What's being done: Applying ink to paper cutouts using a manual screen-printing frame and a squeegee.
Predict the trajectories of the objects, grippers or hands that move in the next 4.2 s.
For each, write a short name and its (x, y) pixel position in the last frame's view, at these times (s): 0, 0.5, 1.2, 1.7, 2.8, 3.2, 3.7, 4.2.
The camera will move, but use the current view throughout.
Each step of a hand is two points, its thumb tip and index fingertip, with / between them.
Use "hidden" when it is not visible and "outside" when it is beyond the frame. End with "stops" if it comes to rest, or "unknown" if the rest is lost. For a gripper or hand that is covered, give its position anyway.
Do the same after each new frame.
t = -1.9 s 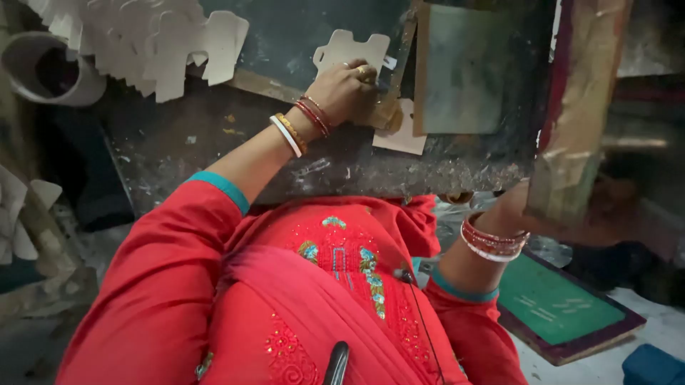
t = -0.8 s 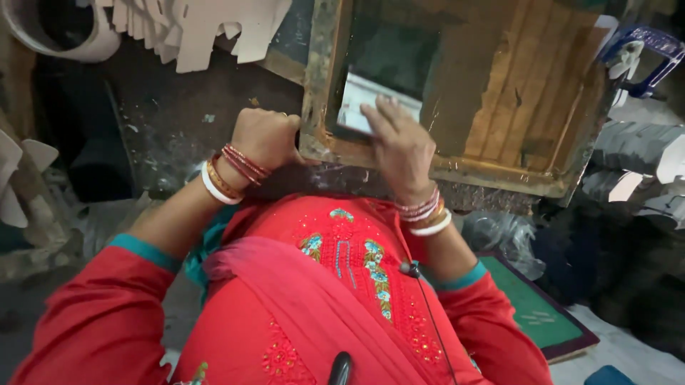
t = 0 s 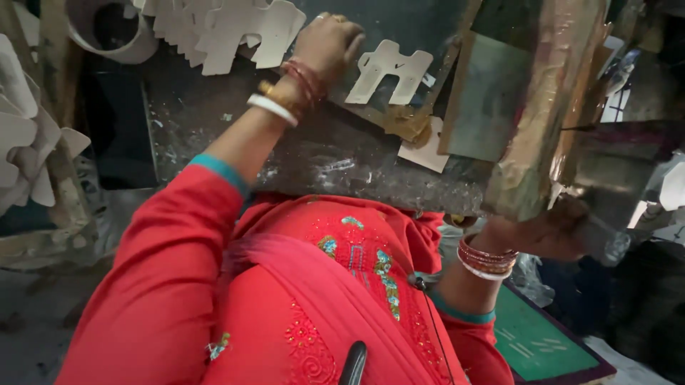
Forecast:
wooden screen-printing frame: (562, 80) (558, 75) (572, 82) (589, 107) (457, 71) (478, 75) (472, 66) (580, 67)
small white squeegee: (601, 237) (612, 237) (628, 251) (656, 270) (393, 50) (391, 84) (387, 128) (614, 246)
white H-shaped paper cutout: hidden hidden (323, 74) (392, 68) hidden hidden hidden (388, 64)
right hand: (570, 207)/(598, 199) (581, 212)/(595, 211) (585, 194)/(628, 208) (589, 195)/(615, 200) (405, 67)/(396, 47) (387, 101)/(381, 81) (388, 151)/(384, 129) (557, 180)/(579, 184)

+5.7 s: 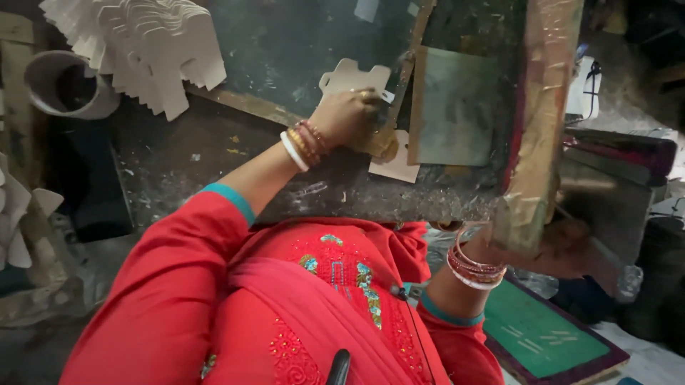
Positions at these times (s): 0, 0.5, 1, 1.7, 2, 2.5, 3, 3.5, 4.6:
wooden screen-printing frame: (544, 107) (526, 98) (421, 85) (439, 91) (427, 87) (485, 71) (538, 54) (542, 53) (535, 100)
small white squeegee: (619, 273) (607, 249) (347, 144) (356, 131) (352, 157) (547, 207) (605, 236) (609, 241) (616, 242)
white H-shaped paper cutout: hidden hidden hidden hidden hidden hidden hidden (198, 61) (357, 91)
left hand: (368, 122)/(379, 113) (363, 124)/(379, 122) (310, 184)/(284, 165) (307, 192)/(278, 168) (306, 188)/(276, 171) (335, 67)/(329, 57) (246, 33)/(232, 11) (239, 94)/(241, 84) (362, 126)/(379, 122)
right hand: (553, 208)/(585, 210) (567, 196)/(586, 181) (367, 156)/(358, 137) (357, 149)/(344, 130) (355, 179)/(344, 156) (519, 180)/(533, 160) (539, 192)/(576, 203) (537, 193)/(572, 203) (555, 193)/(564, 198)

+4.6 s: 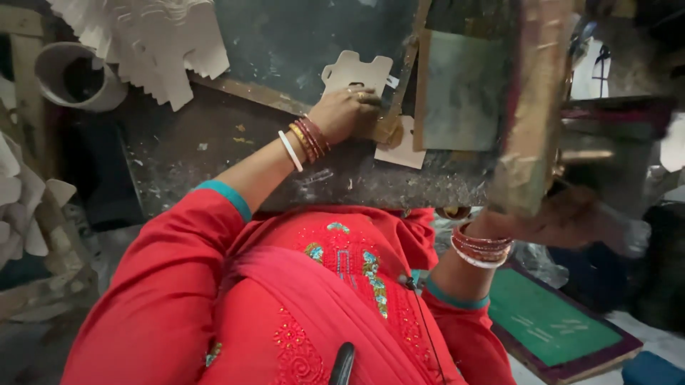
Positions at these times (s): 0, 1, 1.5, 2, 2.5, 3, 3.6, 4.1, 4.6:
wooden screen-printing frame: (541, 86) (427, 71) (424, 64) (431, 65) (426, 60) (491, 40) (505, 16) (505, 30) (528, 67)
small white squeegee: (625, 230) (343, 90) (361, 81) (363, 94) (368, 141) (552, 187) (564, 203) (567, 207) (604, 228)
white H-shaped paper cutout: hidden hidden hidden hidden hidden hidden (174, 34) (288, 82) (347, 75)
left hand: (363, 116)/(380, 112) (314, 172)/(285, 155) (314, 169)/(283, 149) (315, 177)/(284, 153) (318, 174)/(287, 158) (332, 42)/(326, 32) (220, 50)/(210, 21) (297, 102)/(303, 95) (352, 101)/(366, 95)
right hand: (561, 181)/(571, 186) (365, 99)/(347, 87) (384, 89)/(371, 75) (365, 115)/(350, 94) (374, 163)/(364, 143) (526, 162)/(523, 147) (501, 155)/(535, 170) (507, 162)/(541, 174) (540, 173)/(580, 188)

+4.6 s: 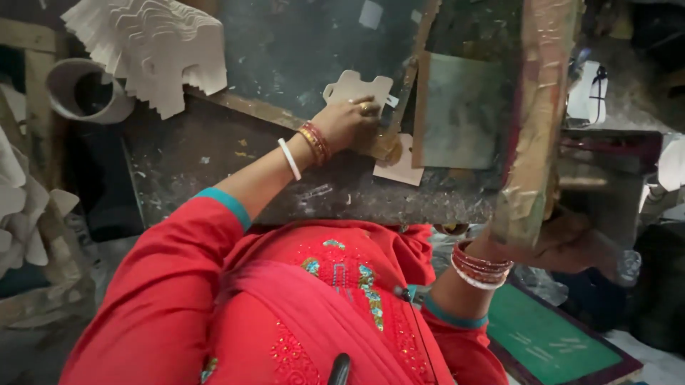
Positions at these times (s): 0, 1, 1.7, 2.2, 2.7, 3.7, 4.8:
wooden screen-printing frame: (541, 102) (428, 86) (435, 92) (468, 81) (553, 62) (580, 108) (438, 74)
small white squeegee: (619, 262) (357, 99) (357, 155) (486, 203) (614, 240) hidden (395, 157)
white H-shaped paper cutout: (359, 99) hidden hidden (351, 101) (342, 75) hidden hidden
left hand: (363, 125)/(377, 120) (313, 188)/(282, 169) (311, 195)/(284, 170) (348, 181)/(353, 152) (331, 42)/(323, 40) (361, 106)/(373, 98) (319, 159)/(323, 171)
right hand: (553, 205)/(593, 221) (372, 112)/(366, 102) (360, 173)/(346, 153) (450, 178)/(456, 165) (542, 186)/(575, 196) (574, 221)/(616, 242) (408, 166)/(416, 150)

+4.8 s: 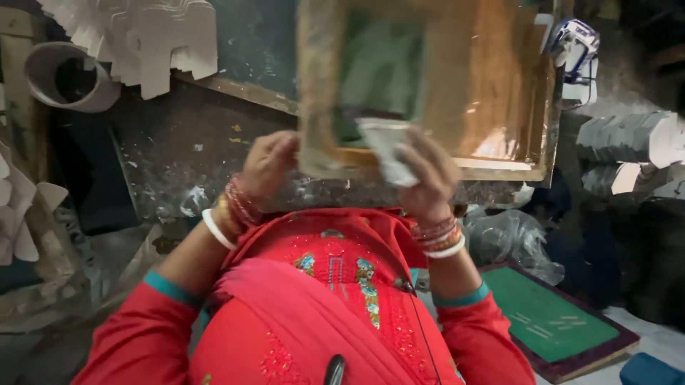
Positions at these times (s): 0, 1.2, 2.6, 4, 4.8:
wooden screen-printing frame: (430, 59) (422, 60) (537, 31) (483, 46) (425, 68)
small white squeegee: (387, 148) (365, 140) (610, 211) (520, 170) (351, 76)
white H-shaped paper cutout: hidden hidden (156, 32) (342, 77) (342, 77)
left hand: (310, 153)/(314, 164) (308, 173)/(285, 158) (213, 66)/(211, 52) (355, 146)/(361, 140) (298, 178)/(270, 157)
right hand: (402, 156)/(409, 140) (364, 165)/(356, 143) (531, 182)/(570, 181) (494, 147)/(512, 139) (352, 101)/(337, 77)

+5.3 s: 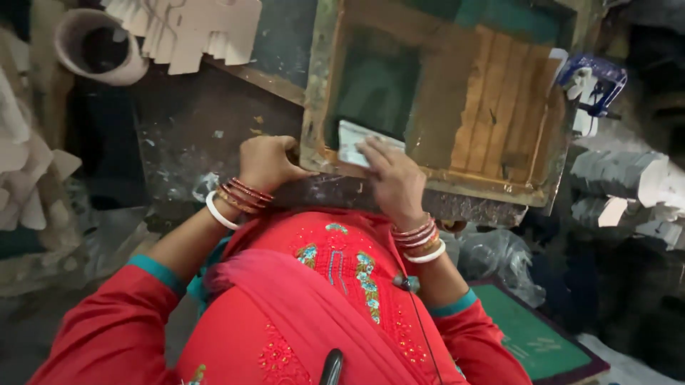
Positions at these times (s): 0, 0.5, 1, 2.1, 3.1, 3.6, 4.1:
wooden screen-printing frame: (444, 80) (527, 66) (551, 45) (557, 64) (553, 89) (451, 57) (448, 65)
small white squeegee: (369, 145) (578, 216) (605, 223) (614, 239) (630, 234) (388, 103) (397, 83)
white H-shaped paper cutout: hidden hidden hidden (259, 59) (377, 77) hidden hidden
left hand: (317, 179)/(291, 157) (345, 49)/(345, 42) (329, 9)/(319, 9) (276, 84)/(274, 81) (389, 114)/(389, 113) (327, 158)/(313, 140) (325, 161)/(302, 143)
right hand: (368, 173)/(359, 146) (563, 196)/(575, 175) (543, 202)/(580, 195) (552, 188)/(588, 200) (594, 188)/(609, 181) (403, 121)/(401, 106) (408, 95)/(404, 80)

